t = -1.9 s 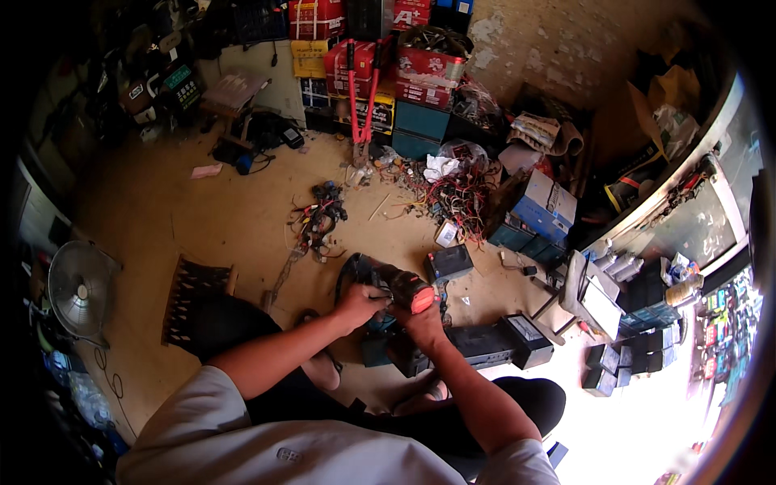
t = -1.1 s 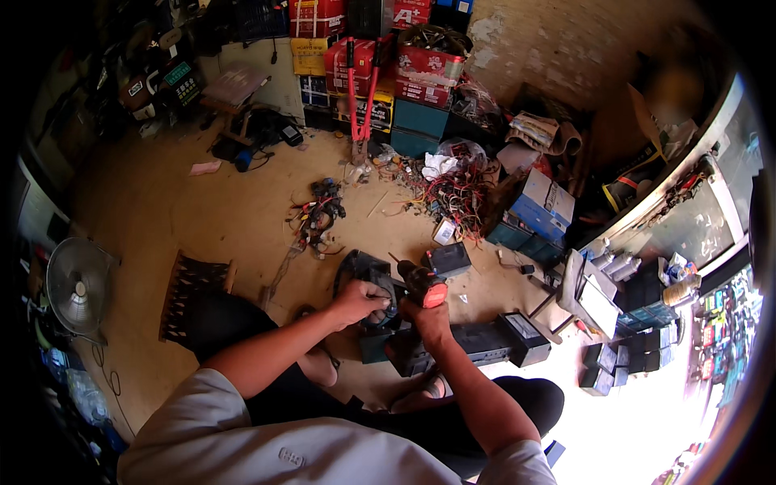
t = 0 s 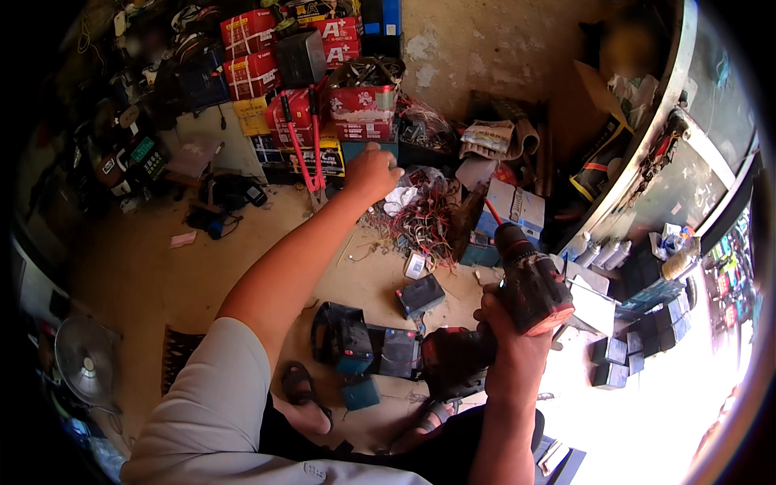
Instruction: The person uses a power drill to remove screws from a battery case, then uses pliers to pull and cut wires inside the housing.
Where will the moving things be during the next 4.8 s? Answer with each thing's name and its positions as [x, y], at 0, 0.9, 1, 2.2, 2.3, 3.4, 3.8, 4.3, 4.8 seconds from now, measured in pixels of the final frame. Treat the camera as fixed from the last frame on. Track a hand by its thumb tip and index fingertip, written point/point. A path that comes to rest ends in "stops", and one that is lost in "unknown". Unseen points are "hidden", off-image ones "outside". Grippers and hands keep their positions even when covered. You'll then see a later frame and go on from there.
red and black cordless drill: [515, 303] [523, 320] [542, 317] [580, 311] [579, 312] [504, 318] [493, 318] [481, 312] [473, 313]
teal and black battery: [350, 339] [354, 337] [352, 335] [422, 281] [430, 284] [423, 284] stops
teal and black battery: [359, 392] [359, 392] [359, 392] [359, 392] [359, 392] [360, 392] [362, 394] [343, 390] [343, 339]
left hand: [400, 175]/[391, 169] [367, 349]/[339, 328] [372, 349]/[341, 328] [412, 296]/[412, 253] [416, 301]/[420, 259] [353, 372]/[365, 388] [353, 375]/[364, 389] [337, 369]/[346, 384] [341, 346]/[337, 340]
right hand: [494, 301]/[510, 282] [504, 311]/[522, 288] [516, 308]/[535, 286] [558, 307]/[578, 291] [555, 307]/[577, 289] [485, 304]/[496, 293] [469, 308]/[483, 297] [452, 302]/[468, 287] [453, 307]/[463, 298]

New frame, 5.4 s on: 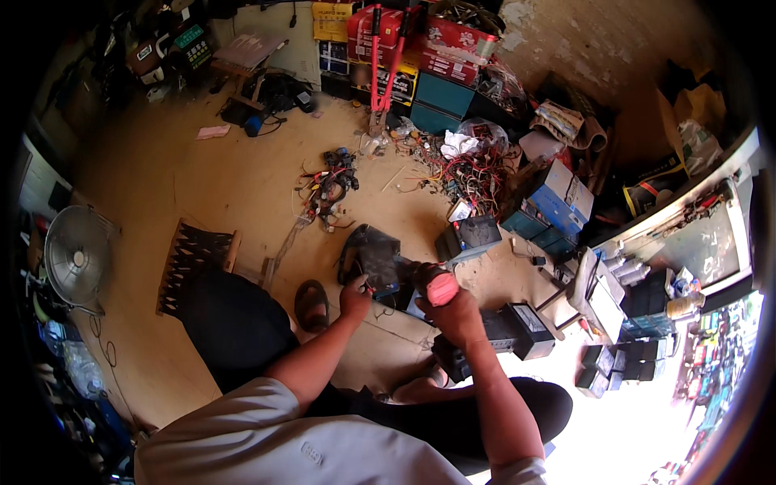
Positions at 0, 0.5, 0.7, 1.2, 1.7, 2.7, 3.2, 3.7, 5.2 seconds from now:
red and black cordless drill: [438, 295] [426, 299] [425, 299] [427, 297] [412, 277] [413, 279] [417, 274] [405, 285] [380, 279]
teal and black battery: [380, 267] [366, 257] [368, 257] [374, 258] [376, 258] stops
left hand: [372, 291]/[370, 275] [400, 295]/[392, 283] [395, 295]/[392, 285] [391, 294]/[388, 284] [386, 291]/[385, 286] [393, 289]/[393, 285] [390, 289]/[388, 286] [367, 294]/[371, 294] [375, 297]/[375, 294]
right hand: [425, 302]/[438, 292] [411, 308]/[420, 301] [410, 309]/[420, 304] [411, 309]/[420, 305] [407, 296]/[416, 288] [407, 301]/[416, 292] [411, 296]/[420, 288] [394, 303]/[408, 305] [386, 296]/[391, 293]

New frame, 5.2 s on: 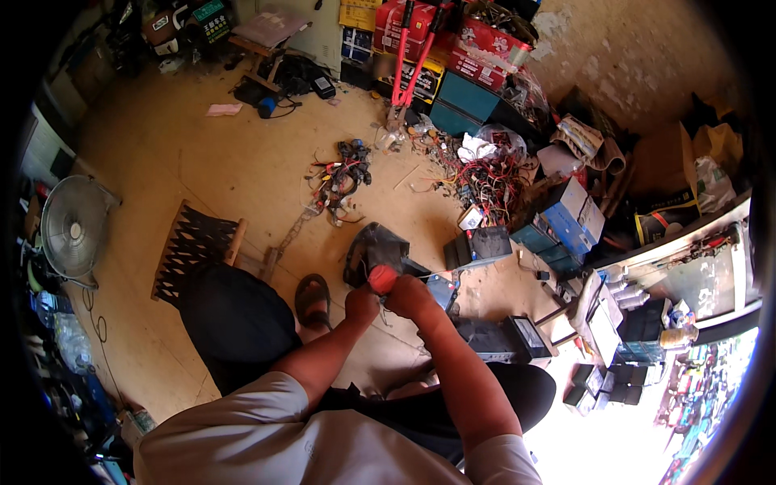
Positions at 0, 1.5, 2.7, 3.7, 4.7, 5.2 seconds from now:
red and black cordless drill: [383, 281] [482, 286] [607, 317] [471, 294] [520, 278] [528, 283]
left hand: [375, 296]/[375, 293] [363, 265]/[361, 265] [423, 297]/[426, 265] [450, 319]/[451, 293] [422, 330]/[414, 303] [436, 319]/[410, 287]
right hand: [389, 300]/[394, 296] [486, 303]/[494, 292] [592, 315]/[597, 307] [466, 296]/[474, 285] [528, 278]/[537, 285] [526, 279]/[538, 289]

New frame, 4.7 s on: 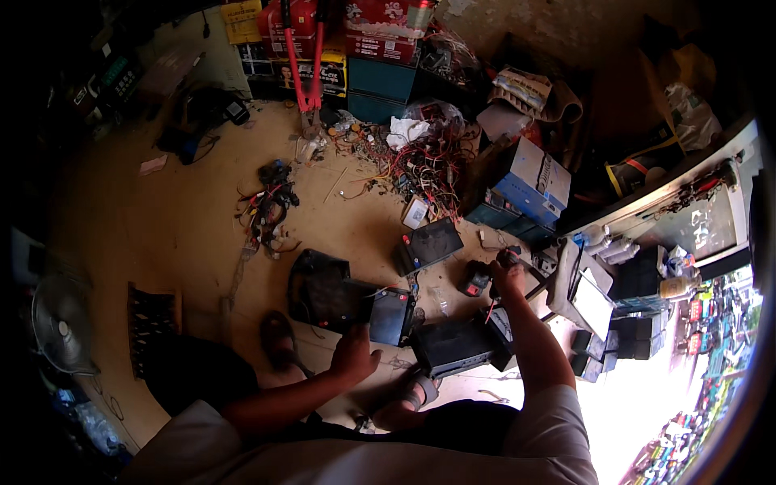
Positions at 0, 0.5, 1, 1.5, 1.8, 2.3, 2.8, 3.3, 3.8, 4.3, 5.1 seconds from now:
red and black cordless drill: [497, 269] [509, 274] [513, 270] [515, 269] [513, 270] [514, 272] [511, 267] [513, 267] [514, 270] [515, 272] [507, 283]
teal and black battery: [330, 295] [330, 295] [330, 295] [330, 295] [330, 295] [342, 286] [331, 292] [389, 266] [500, 225] [482, 230] [482, 230]
teal and black battery: [388, 316] [395, 310] [397, 311] [456, 244] [463, 233] [445, 253] stops
black plastic battery case: [354, 303] [354, 303] [354, 303] [354, 303] [354, 303] [354, 303] [354, 303] [354, 303] [354, 303] [362, 307] [387, 299]
left hand: [389, 353]/[376, 326] [410, 332]/[373, 304] [402, 323]/[391, 304] [452, 261]/[446, 220] [456, 252]/[450, 201] [354, 283]/[325, 272] [340, 291]/[326, 281] [385, 264]/[378, 251] [484, 242]/[474, 175] [315, 259]/[304, 253] [336, 248]/[330, 256]
right hand: [506, 268]/[519, 273] [502, 272]/[520, 280] [501, 267]/[517, 276] [500, 269]/[516, 276] [500, 269]/[517, 275] [502, 269]/[519, 276] [500, 266]/[516, 274] [500, 267]/[516, 274] [501, 268]/[517, 274] [504, 267]/[524, 273] [488, 391]/[492, 409]

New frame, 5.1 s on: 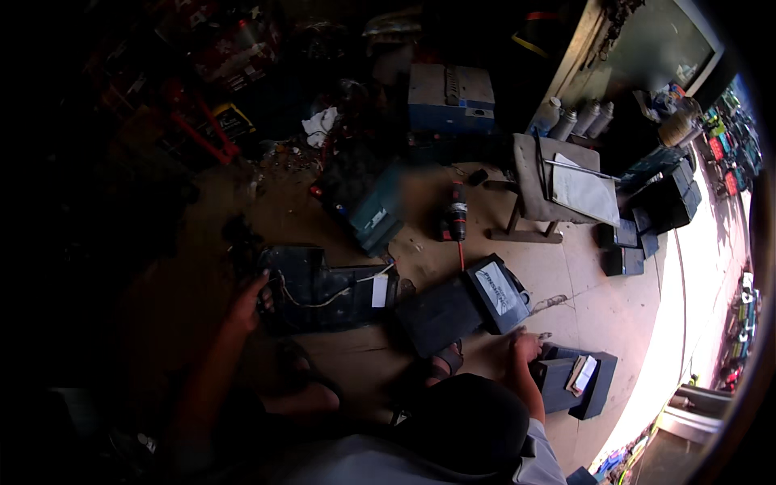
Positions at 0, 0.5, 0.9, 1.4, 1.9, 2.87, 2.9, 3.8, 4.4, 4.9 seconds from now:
black plastic battery case: [325, 292] [309, 298] [299, 319] [291, 332] [293, 336] [301, 326] [301, 326] [303, 324] [302, 327] [297, 328]
yellow-handled pliers: [537, 338] [521, 340] [652, 283] [309, 339] [307, 338] [312, 329] [313, 328] [315, 332] [316, 326] [313, 337]
left hand: [273, 268]/[273, 277] [274, 284]/[277, 284] [262, 285]/[280, 300] [264, 304]/[279, 312] [269, 311]/[283, 316] [279, 309]/[289, 308] [279, 309]/[289, 308] [281, 308]/[291, 306] [283, 313]/[293, 312] [275, 309]/[286, 310]
right hand: [525, 331]/[539, 347] [514, 335]/[516, 338] [640, 278]/[631, 253] [304, 349]/[303, 343] [306, 348]/[313, 354] [311, 343]/[326, 340] [312, 341]/[328, 339] [307, 338]/[311, 345] [309, 334]/[322, 340] [306, 345]/[312, 354]

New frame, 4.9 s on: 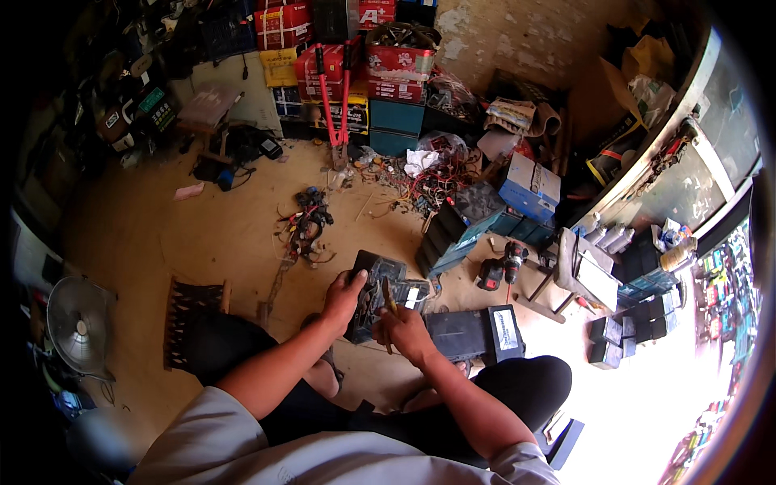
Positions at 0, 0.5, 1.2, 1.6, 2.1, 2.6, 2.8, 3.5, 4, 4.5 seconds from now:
left hand: [363, 272]/[365, 279] [367, 276]/[368, 281] [372, 279]/[372, 284] [370, 280]/[370, 285] [371, 284]/[370, 285] [377, 289]/[374, 282] [375, 288]/[372, 281] [363, 271]/[368, 272] stops
right hand: [381, 310]/[377, 321] [377, 319]/[378, 326] [374, 304]/[370, 322] [370, 307]/[373, 327] [375, 308]/[368, 327] [369, 321]/[373, 337] [370, 322]/[374, 339] [378, 323]/[376, 321] [385, 321]/[391, 317] [400, 313]/[401, 307]

